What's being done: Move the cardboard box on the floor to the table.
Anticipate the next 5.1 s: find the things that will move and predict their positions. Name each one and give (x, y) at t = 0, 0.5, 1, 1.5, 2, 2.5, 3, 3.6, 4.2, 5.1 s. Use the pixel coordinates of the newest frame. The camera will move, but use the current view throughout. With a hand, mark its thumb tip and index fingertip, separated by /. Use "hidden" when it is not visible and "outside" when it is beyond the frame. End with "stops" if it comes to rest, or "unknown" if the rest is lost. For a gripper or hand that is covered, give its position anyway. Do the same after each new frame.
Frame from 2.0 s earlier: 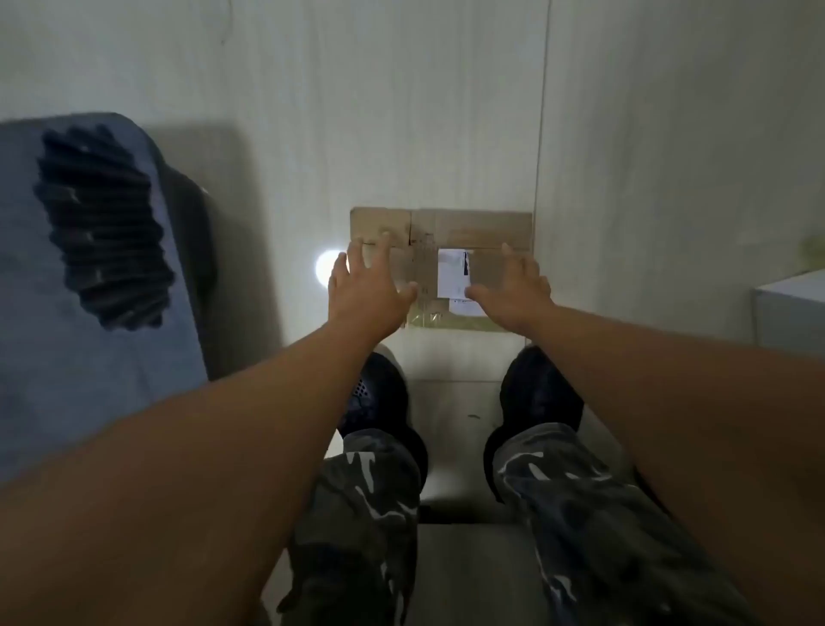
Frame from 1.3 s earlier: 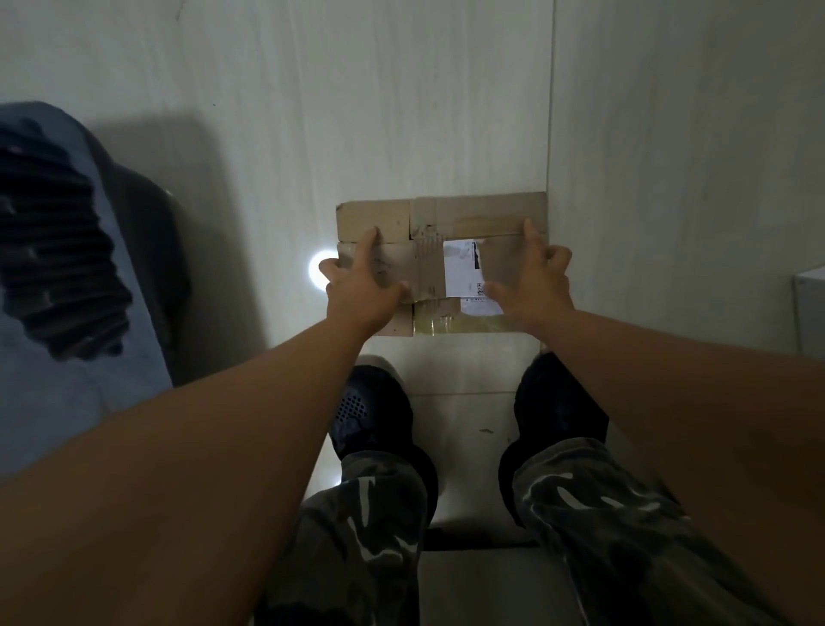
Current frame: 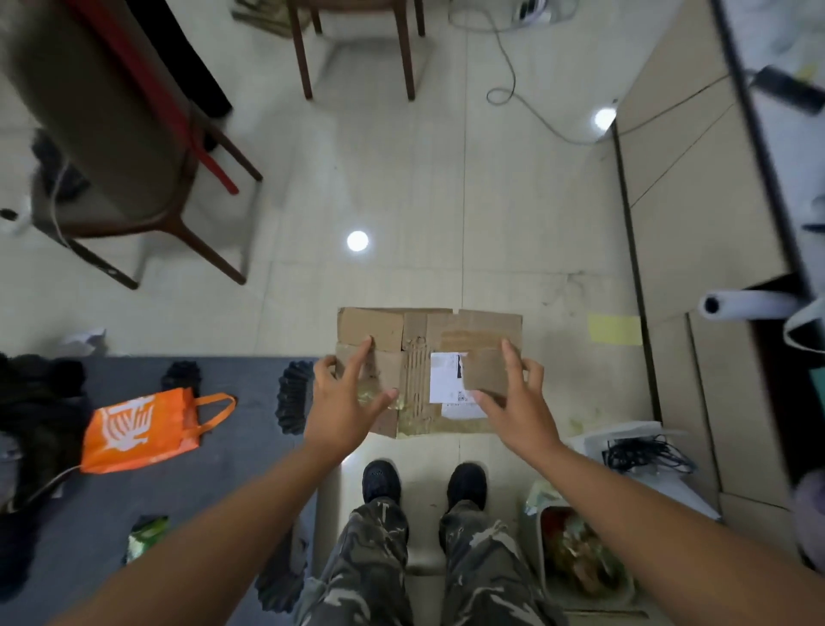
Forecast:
brown cardboard box with white label: (429, 370) (450, 354) (482, 326) (475, 256) (435, 129) (476, 53) outside outside outside outside
left hand: (395, 391)/(365, 337) (401, 375)/(359, 297) (443, 339)/(398, 272) (443, 269)/(402, 215) (405, 132)/(373, 87) (450, 61)/(421, 21) outside outside outside outside
right hand: (475, 392)/(507, 339) (521, 377)/(566, 317) (528, 353)/(573, 286) (519, 286)/(555, 226) (473, 153)/(509, 100) (511, 71)/(536, 42) outside outside outside outside

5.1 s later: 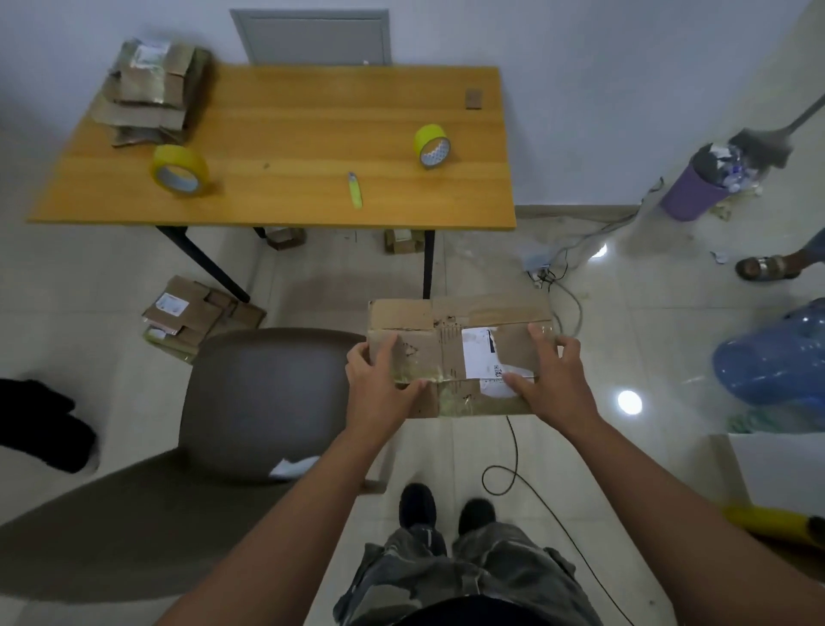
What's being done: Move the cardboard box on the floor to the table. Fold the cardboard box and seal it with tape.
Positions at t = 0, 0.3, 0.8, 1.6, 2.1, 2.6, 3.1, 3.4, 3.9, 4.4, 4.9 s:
brown cardboard box with white label: (460, 356) (461, 284) (460, 182) (397, 115) (357, 93) (297, 116) (299, 132) (302, 139) (302, 143) (294, 153) (294, 152)
left hand: (425, 382)/(396, 339) (429, 301)/(403, 263) (433, 202)/(404, 169) (374, 132)/(348, 109) (334, 106)/(306, 86) (274, 124)/(256, 108) (275, 139)/(263, 123) (279, 141)/(272, 134) (292, 145)/(288, 129) (287, 155)/(281, 138) (286, 152)/(258, 134)
right hand: (507, 379)/(534, 330) (501, 299)/(525, 257) (496, 199)/(515, 164) (431, 125)/(445, 96) (388, 101)/(397, 75) (326, 124)/(341, 103) (322, 144)/(339, 127) (326, 147)/(339, 134) (308, 144)/(324, 128) (298, 152)/(315, 135) (309, 146)/(341, 136)

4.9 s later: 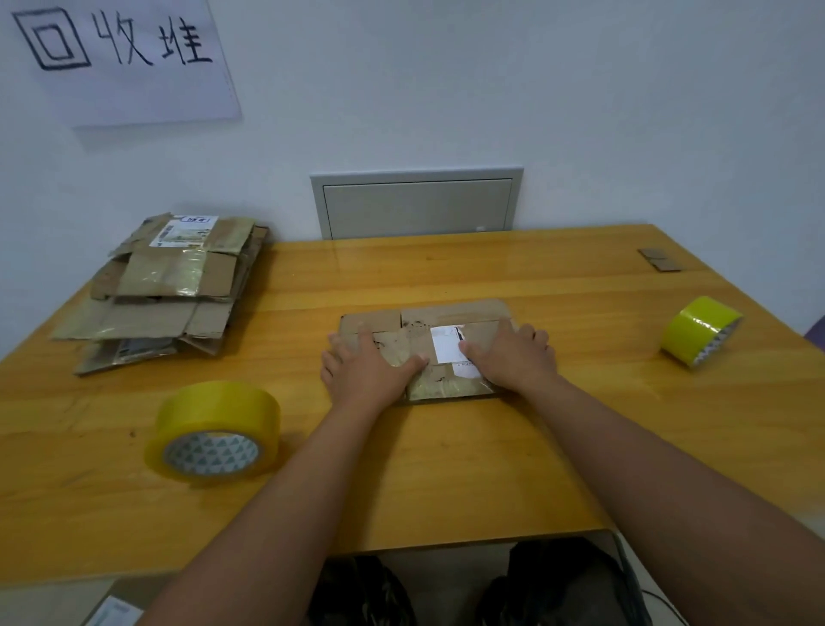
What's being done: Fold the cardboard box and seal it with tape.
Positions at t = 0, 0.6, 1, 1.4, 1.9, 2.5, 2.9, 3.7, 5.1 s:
brown cardboard box with white label: (431, 351) (441, 324) (440, 310) (437, 285) (447, 304) (445, 314) (439, 318) (439, 330) (434, 364)
left hand: (425, 355)/(362, 326) (368, 305)/(349, 292) (311, 315)/(343, 308) (299, 285)/(334, 275) (409, 308)/(367, 267) (398, 323)/(385, 297) (378, 303)/(363, 285) (386, 297)/(382, 276) (395, 362)/(388, 335)
right hand: (463, 341)/(506, 320) (516, 304)/(514, 296) (548, 299)/(535, 285) (538, 271)/(532, 262) (542, 272)/(517, 264) (503, 300)/(503, 268) (500, 292)/(513, 264) (475, 310)/(477, 276) (468, 368)/(479, 326)

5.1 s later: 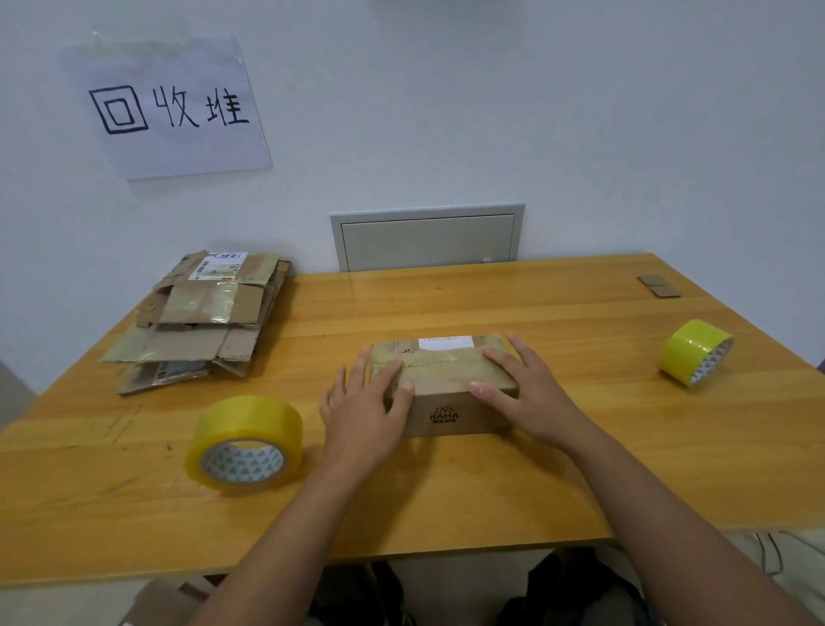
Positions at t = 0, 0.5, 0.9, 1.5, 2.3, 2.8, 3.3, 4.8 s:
brown cardboard box with white label: (442, 383) (425, 377) (417, 375) stops
large yellowish roll of clear packing tape: (245, 443) (245, 443) (245, 443) (245, 443) (236, 444) (219, 427) (388, 337) (444, 314)
left hand: (406, 380)/(400, 357) (421, 389)/(416, 357) (408, 378)/(401, 350) (282, 376)/(284, 352) (185, 479)/(203, 454) (129, 469)/(141, 471) (252, 364)/(257, 369) (334, 349)/(337, 340)
right hand: (473, 385)/(483, 348) (446, 382)/(439, 348) (436, 375)/(432, 345) (345, 381)/(347, 341) (191, 440)/(216, 429) (183, 434)/(195, 413) (376, 345)/(381, 293) (453, 312)/(453, 282)

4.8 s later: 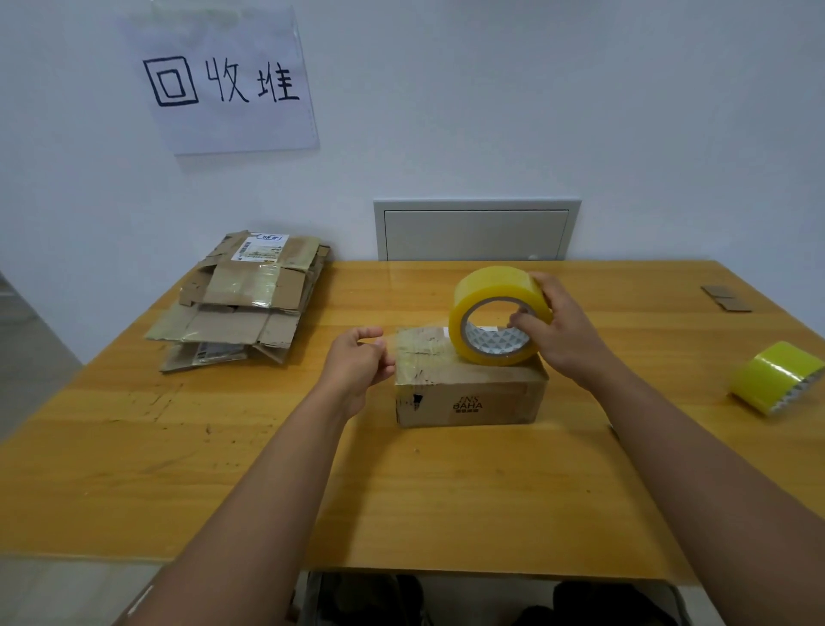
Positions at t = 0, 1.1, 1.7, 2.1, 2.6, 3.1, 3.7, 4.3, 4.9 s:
brown cardboard box with white label: (467, 378) (463, 381) (435, 375) (441, 378) (441, 376) (437, 373) (438, 372) (438, 371) (395, 360)
large yellowish roll of clear packing tape: (499, 316) (495, 320) (462, 316) (458, 316) (507, 313) (497, 313) (558, 321) (545, 353) (511, 350)
left hand: (378, 344)/(381, 335) (387, 344)/(391, 353) (364, 340)/(369, 338) (412, 356)/(388, 319) (422, 363)/(396, 321) (439, 364)/(411, 323) (453, 381)/(427, 326) (458, 376)/(443, 334) (467, 368)/(458, 326)
right hand: (512, 315)/(513, 283) (505, 335)/(514, 310) (472, 334)/(489, 321) (466, 335)/(489, 319) (530, 313)/(536, 289) (493, 332)/(516, 319) (581, 318)/(589, 307) (567, 357)/(575, 344) (527, 367)/(544, 341)

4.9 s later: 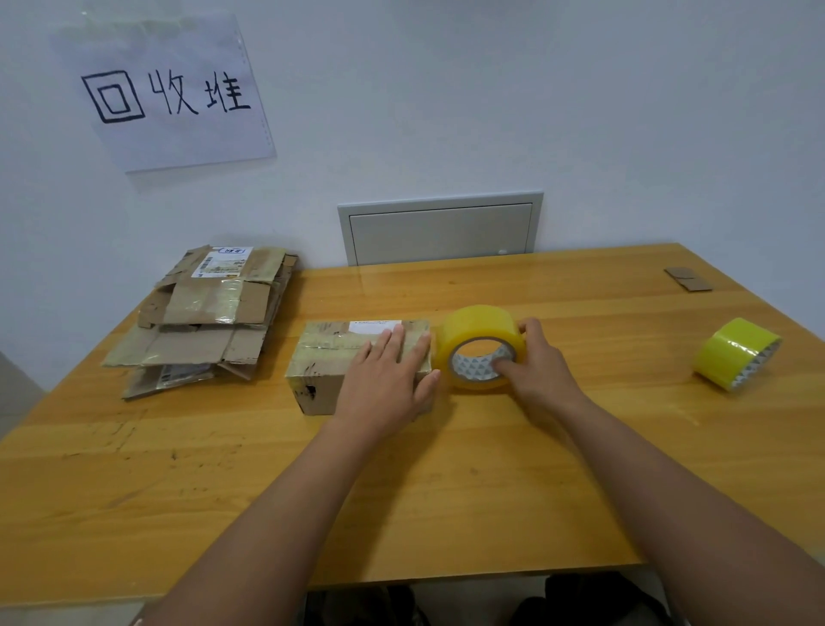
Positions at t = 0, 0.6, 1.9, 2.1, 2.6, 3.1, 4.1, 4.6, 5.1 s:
large yellowish roll of clear packing tape: (480, 347) (537, 351) (560, 340) stops
yellow-green utility knife: (615, 448) (615, 448) (600, 452) (562, 444) (481, 294) (484, 306) (471, 339) (467, 361) (489, 373)
right hand: (496, 363)/(511, 336) (554, 353)/(557, 337) (588, 443)/(608, 444) (543, 432)/(558, 422) (468, 306)/(472, 297) (466, 304)/(468, 308) (480, 333)/(460, 337) (475, 362)/(457, 365) (514, 366)/(504, 360)

